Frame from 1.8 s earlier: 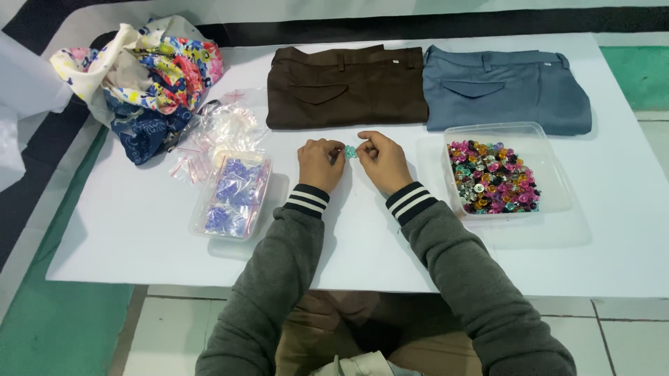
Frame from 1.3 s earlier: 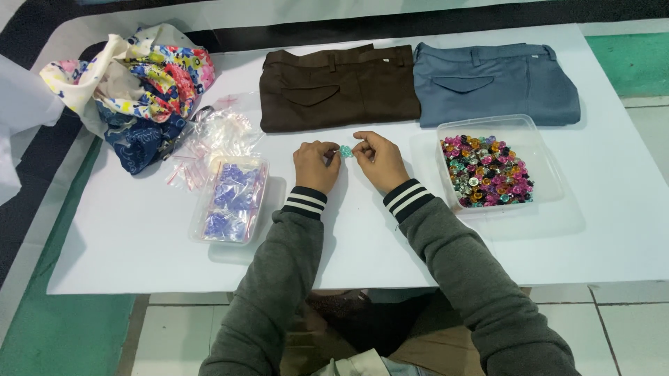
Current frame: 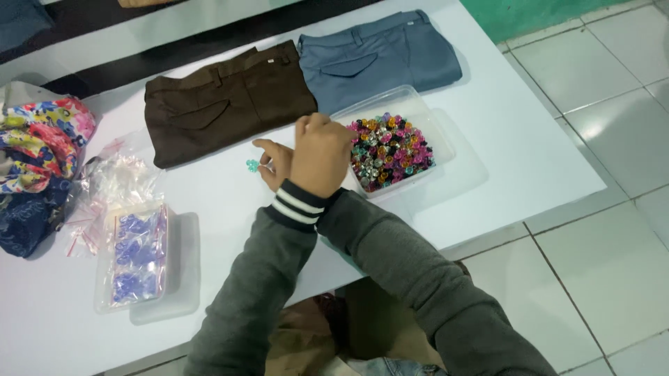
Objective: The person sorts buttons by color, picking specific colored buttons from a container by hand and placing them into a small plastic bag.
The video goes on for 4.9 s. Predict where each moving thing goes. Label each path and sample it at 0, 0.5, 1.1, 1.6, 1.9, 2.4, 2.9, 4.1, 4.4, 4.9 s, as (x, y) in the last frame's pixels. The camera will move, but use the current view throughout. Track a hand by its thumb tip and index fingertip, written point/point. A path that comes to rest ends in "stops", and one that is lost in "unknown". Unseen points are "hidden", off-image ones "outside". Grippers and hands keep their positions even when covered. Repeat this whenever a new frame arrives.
left hand: (348, 143)/(355, 139) (355, 142)/(356, 143) (283, 108)/(285, 87) (348, 136)/(351, 114) (348, 145)/(360, 128) (358, 154)/(364, 145) (369, 112)/(371, 119) (372, 110)/(371, 101) (363, 107)/(363, 100) (352, 116)/(348, 107)
right hand: (260, 169)/(253, 143) (258, 170)/(251, 145) (277, 146)/(272, 135) (375, 135)/(360, 130) (380, 127)/(370, 120) (401, 116)/(382, 104) (404, 115)/(386, 102) (384, 112)/(379, 97) (389, 128)/(382, 120) (386, 130)/(380, 122)

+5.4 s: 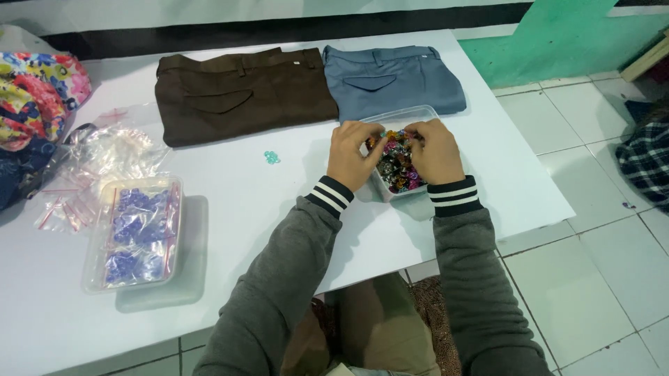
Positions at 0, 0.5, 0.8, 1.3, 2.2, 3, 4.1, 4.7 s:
teal translucent button: (383, 134) (383, 137) (373, 135) (332, 150) (271, 172) stops
left hand: (385, 137)/(385, 130) (386, 143)/(384, 134) (374, 139)/(373, 132) (275, 175)/(270, 168) (270, 178)/(268, 175) (266, 176)/(265, 171) (262, 177)/(263, 167) (264, 182)/(264, 173)
right hand: (414, 140)/(406, 131) (414, 133)/(409, 126) (420, 132)/(417, 121) (294, 157)/(289, 149) (287, 166)/(282, 163) (279, 172)/(279, 165) (281, 173)/(278, 161) (289, 180)/(286, 159)

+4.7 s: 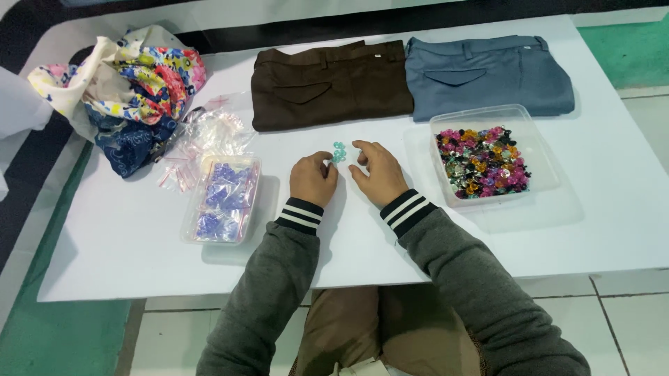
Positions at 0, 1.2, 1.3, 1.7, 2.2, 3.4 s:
left hand: (330, 167)/(331, 159) (403, 197)/(413, 184) (431, 191)/(448, 178) (456, 183)/(449, 181) (454, 164)/(460, 161) (466, 154)/(466, 156)
right hand: (352, 168)/(353, 147) (495, 176)/(490, 183) (497, 175)/(499, 201) (486, 179)/(501, 209) (513, 160)/(484, 148) (512, 150)/(495, 138)

